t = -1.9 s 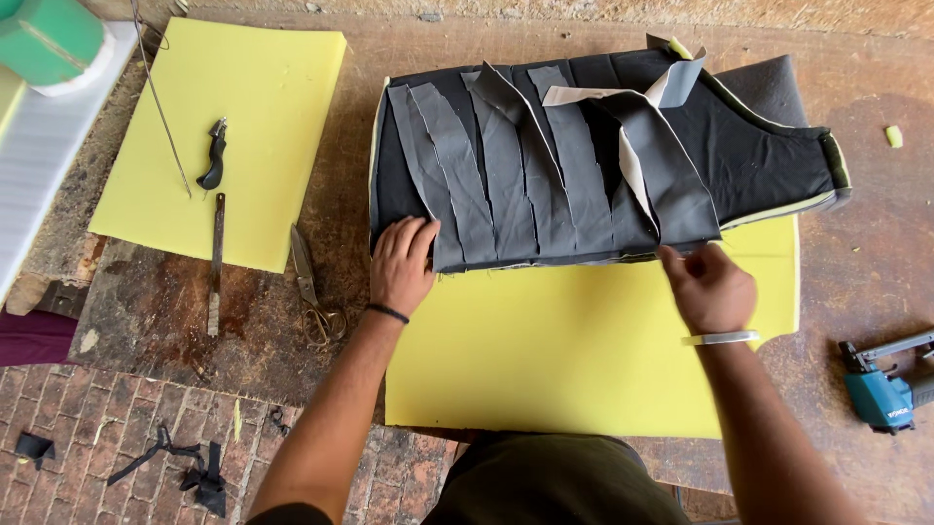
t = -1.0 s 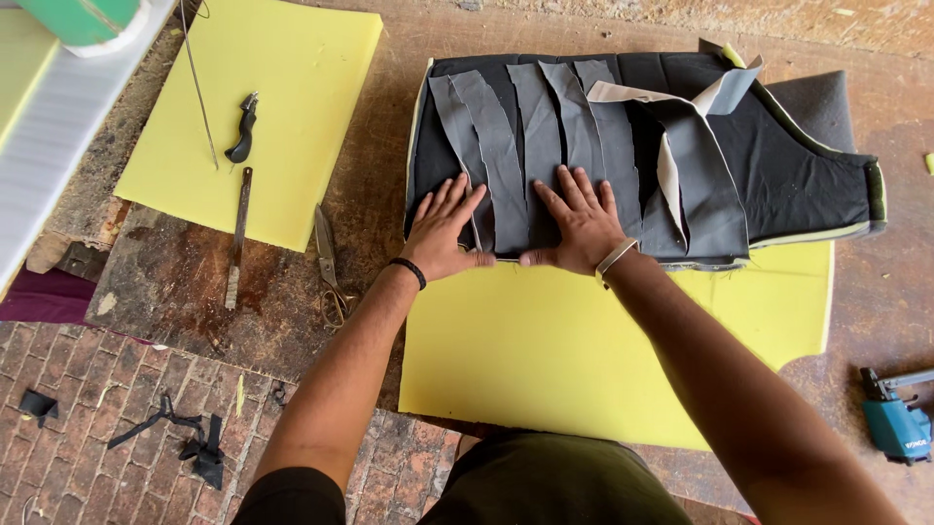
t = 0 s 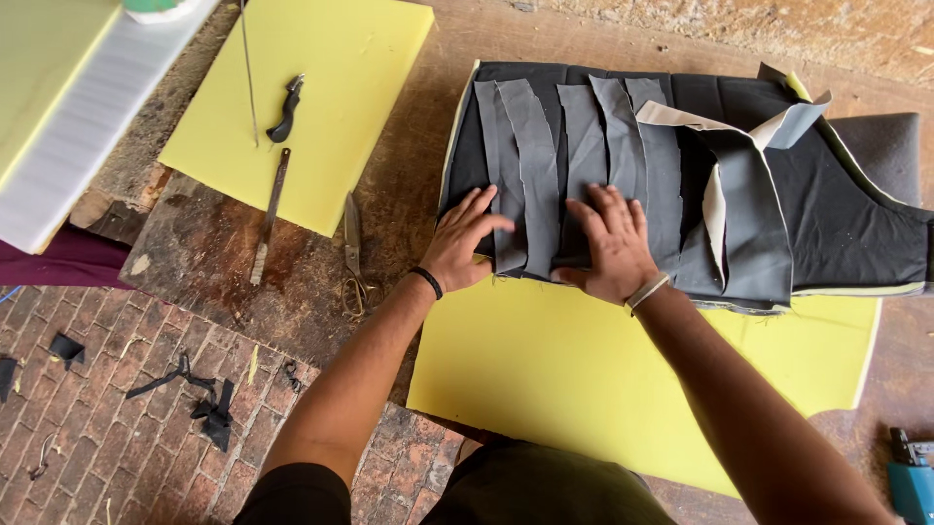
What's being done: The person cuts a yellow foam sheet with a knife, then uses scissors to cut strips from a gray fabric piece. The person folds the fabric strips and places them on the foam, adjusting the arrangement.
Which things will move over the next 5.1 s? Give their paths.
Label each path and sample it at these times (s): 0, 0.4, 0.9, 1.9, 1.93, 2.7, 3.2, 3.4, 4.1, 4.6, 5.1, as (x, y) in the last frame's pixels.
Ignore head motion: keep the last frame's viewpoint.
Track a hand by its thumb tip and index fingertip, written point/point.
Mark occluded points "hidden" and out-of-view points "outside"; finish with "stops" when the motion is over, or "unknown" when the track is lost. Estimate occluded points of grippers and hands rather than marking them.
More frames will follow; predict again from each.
black padded seat cover with gray fabric strips: (674, 187) (670, 185) (667, 182) (667, 186) (665, 181) (681, 168) (672, 171) (665, 166) (665, 158) stops
left hand: (487, 257)/(506, 224) (481, 269)/(510, 206) (474, 243)/(515, 177) (513, 236)/(525, 168) (530, 240)/(545, 176) (587, 255)/(606, 184) (673, 301)/(722, 218) (666, 276)/(692, 245) (670, 283)/(696, 196) (656, 290)/(687, 197) (666, 283)/(696, 188)
right hand: (558, 278)/(564, 216) (557, 276)/(561, 212) (554, 283)/(569, 194) (602, 285)/(632, 197) (602, 286)/(632, 198) (623, 268)/(657, 185) (742, 304)/(775, 226) (788, 270)/(783, 254) (759, 280)/(758, 270) (719, 309)/(760, 231) (707, 299)/(748, 231)

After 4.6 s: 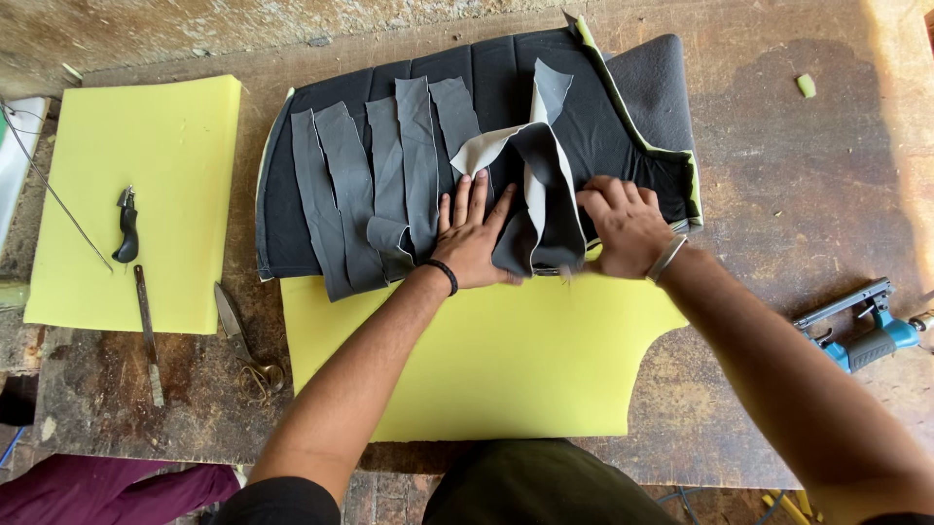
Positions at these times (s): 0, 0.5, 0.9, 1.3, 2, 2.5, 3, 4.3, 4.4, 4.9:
left hand: (515, 278)/(508, 185) (522, 268)/(508, 176) (509, 248)/(517, 187) (505, 267)/(494, 180) (479, 262)/(480, 185) (452, 262)/(464, 200) (429, 253)/(431, 196) (337, 251)/(345, 241) (339, 256)/(347, 252) (333, 257)/(338, 258)
right hand: (569, 278)/(580, 194) (559, 270)/(573, 196) (562, 260)/(577, 203) (549, 268)/(584, 200) (541, 248)/(546, 181) (543, 232)/(539, 173) (456, 266)/(448, 202) (395, 252)/(398, 238) (393, 264)/(397, 245) (393, 259)/(399, 229)

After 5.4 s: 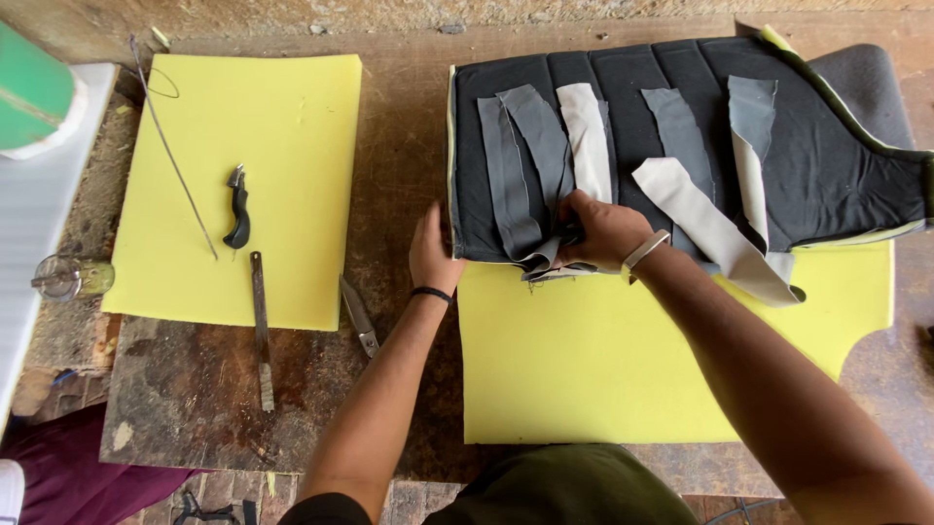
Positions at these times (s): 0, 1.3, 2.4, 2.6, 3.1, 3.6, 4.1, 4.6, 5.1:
left hand: (463, 229)/(441, 203) (520, 272)/(497, 200) (506, 258)/(512, 182) (526, 265)/(537, 191) (587, 245)/(606, 184) (581, 236)/(607, 186) (569, 263)/(605, 185) (646, 275)/(642, 235) (634, 249)/(647, 163)
right hand: (558, 267)/(569, 218) (549, 260)/(565, 218) (565, 260)/(567, 180) (600, 278)/(600, 178) (617, 258)/(613, 181) (622, 250)/(617, 185) (667, 262)/(670, 183) (680, 248)/(667, 219) (686, 258)/(685, 185)

